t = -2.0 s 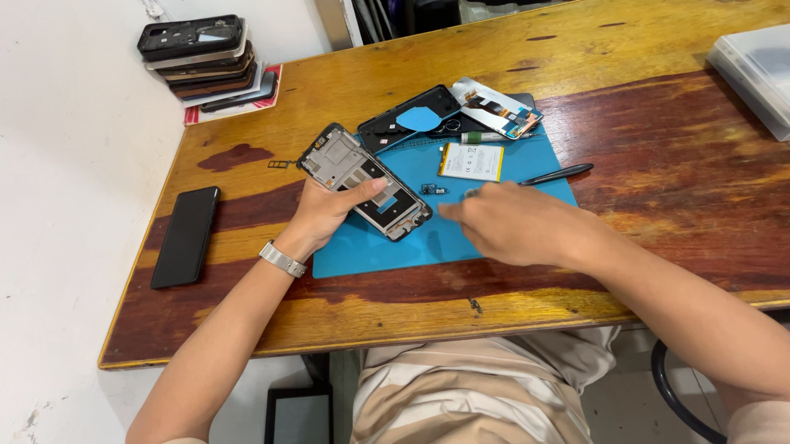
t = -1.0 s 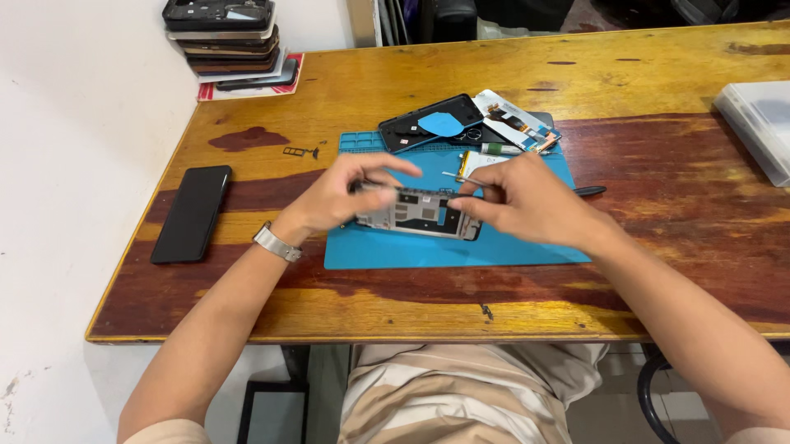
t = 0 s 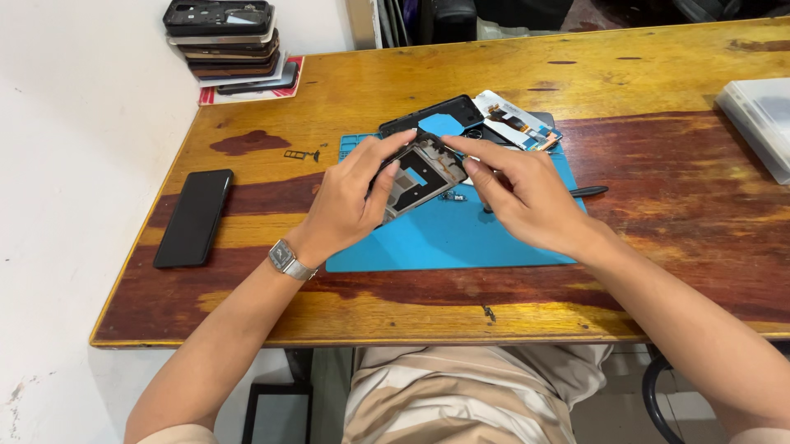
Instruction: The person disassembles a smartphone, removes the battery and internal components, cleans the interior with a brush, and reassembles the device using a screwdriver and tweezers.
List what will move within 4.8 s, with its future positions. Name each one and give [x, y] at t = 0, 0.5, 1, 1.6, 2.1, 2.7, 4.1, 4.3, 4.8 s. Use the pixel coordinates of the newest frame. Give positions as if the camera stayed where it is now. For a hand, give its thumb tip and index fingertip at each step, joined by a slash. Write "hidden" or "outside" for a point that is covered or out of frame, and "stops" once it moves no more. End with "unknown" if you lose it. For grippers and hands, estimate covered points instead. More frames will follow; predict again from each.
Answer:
thin metal pry tool: [491, 171] [493, 182] [494, 187] [498, 192] stops
left hand: [399, 166]/[412, 130] [410, 177]/[403, 155] [409, 176]/[400, 152] [411, 177]/[393, 162] [420, 185]/[414, 160] stops
right hand: [469, 168]/[446, 138] [464, 174]/[444, 146] [466, 178]/[445, 146] [469, 182]/[449, 145] [469, 183]/[450, 147] [472, 182]/[453, 145] [473, 180]/[453, 152] stops

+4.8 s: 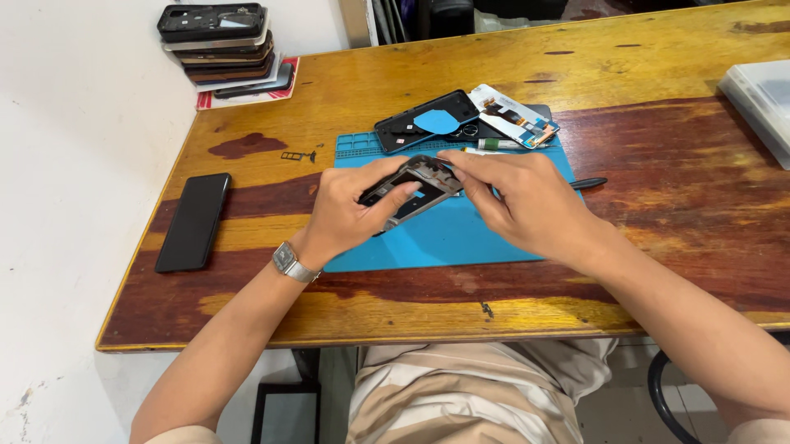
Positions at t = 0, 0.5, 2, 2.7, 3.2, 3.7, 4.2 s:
left hand: [413, 188]/[410, 160] [396, 172]/[387, 160] [418, 202]/[420, 173] [418, 202]/[414, 180] [415, 196]/[408, 176] [416, 194]/[404, 183] [415, 191]/[408, 172]
right hand: [463, 178]/[442, 153] [469, 177]/[454, 158] [462, 175]/[446, 158] [454, 180]/[453, 171] [452, 176]/[443, 170] [450, 181]/[437, 169] [451, 177]/[438, 160]

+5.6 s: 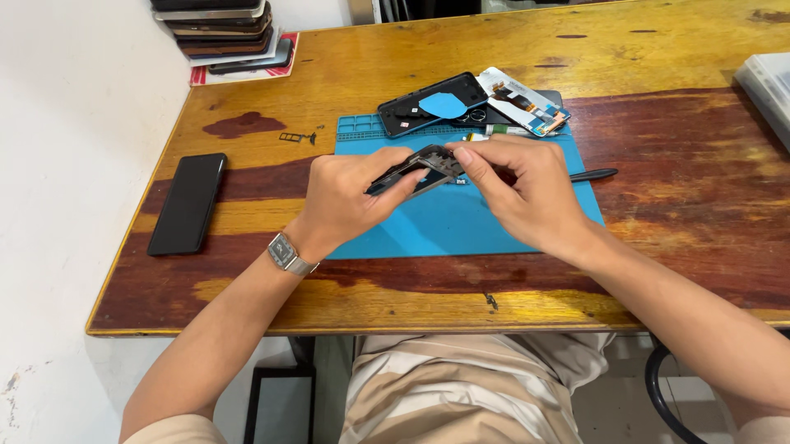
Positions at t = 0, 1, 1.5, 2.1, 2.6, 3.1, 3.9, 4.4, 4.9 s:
smartphone midframe chassis: [410, 174] [411, 177] [427, 184] [411, 181] [419, 181] [421, 181] [428, 187] stops
left hand: [421, 176]/[408, 156] [422, 177]/[418, 157] [433, 194]/[426, 172] [425, 184]/[425, 159] [428, 189]/[425, 162] [428, 188]/[425, 160] [419, 198]/[416, 178] stops
right hand: [459, 156]/[449, 146] [458, 159]/[448, 148] [453, 170]/[444, 157] [455, 168]/[450, 150] [462, 164]/[458, 156] [463, 165]/[456, 159] [456, 186]/[458, 175] [457, 184]/[457, 174] [453, 186]/[452, 178]

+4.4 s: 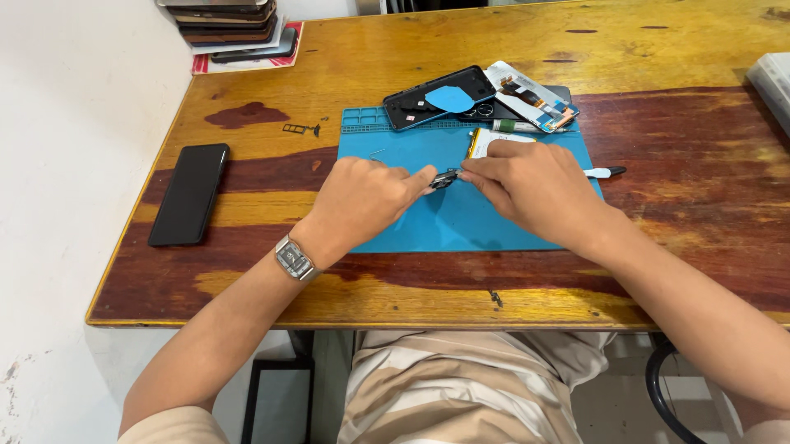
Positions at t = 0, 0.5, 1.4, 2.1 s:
left hand: [427, 193]/[427, 173] [430, 193]/[429, 172] [430, 194]/[426, 175] [426, 186]/[442, 166]
right hand: [467, 180]/[467, 169] [463, 181]/[462, 173] [486, 164]/[489, 157] [471, 183]/[457, 163]

